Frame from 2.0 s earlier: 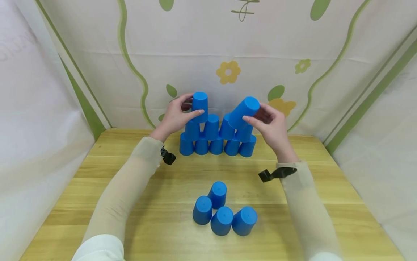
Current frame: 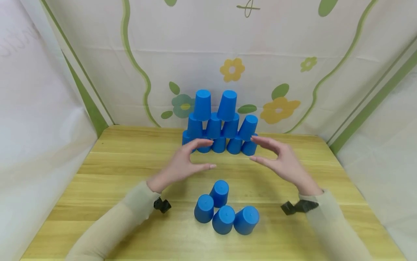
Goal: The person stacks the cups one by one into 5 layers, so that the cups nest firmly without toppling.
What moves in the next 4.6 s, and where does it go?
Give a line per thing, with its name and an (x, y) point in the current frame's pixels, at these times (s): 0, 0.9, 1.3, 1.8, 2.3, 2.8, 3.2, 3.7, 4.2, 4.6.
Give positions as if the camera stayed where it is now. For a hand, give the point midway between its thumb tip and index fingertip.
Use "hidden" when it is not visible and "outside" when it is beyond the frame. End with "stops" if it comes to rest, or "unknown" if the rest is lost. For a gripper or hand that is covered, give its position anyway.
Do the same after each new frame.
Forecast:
blue plastic cup: (246, 220) (246, 220) (247, 219) (246, 218) (248, 194) (247, 162) (247, 148) (250, 134) (257, 123) (259, 111)
left hand: (213, 154) (225, 188) stops
right hand: (253, 148) (252, 209) (251, 210) (247, 216) (251, 191) (251, 160) (252, 146) (257, 131) (265, 118) (266, 106)

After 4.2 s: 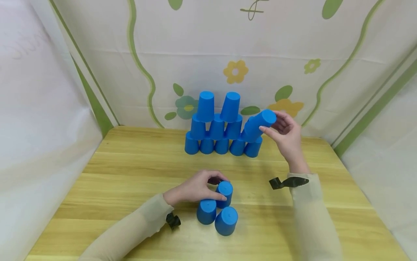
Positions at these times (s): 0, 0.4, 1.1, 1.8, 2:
blue plastic cup: (260, 125) (262, 112) (253, 106) (250, 108) (250, 108)
right hand: (267, 120) (269, 108) (258, 99) (254, 101) (254, 100)

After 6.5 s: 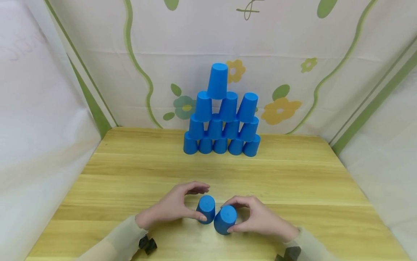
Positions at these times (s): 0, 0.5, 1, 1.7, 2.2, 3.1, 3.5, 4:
blue plastic cup: (225, 220) (235, 191) (248, 151) (260, 109) (259, 88) (249, 78) (245, 83) (244, 83)
blue plastic cup: (206, 209) (205, 211) (206, 211) (205, 212) (206, 212) (206, 212) (204, 201) (201, 156)
left hand: (208, 201) (207, 211) (207, 213) (208, 213) (208, 214) (208, 214) (204, 203) (202, 157)
right hand: (225, 218) (236, 191) (251, 150) (264, 106) (264, 82) (253, 70) (249, 74) (247, 75)

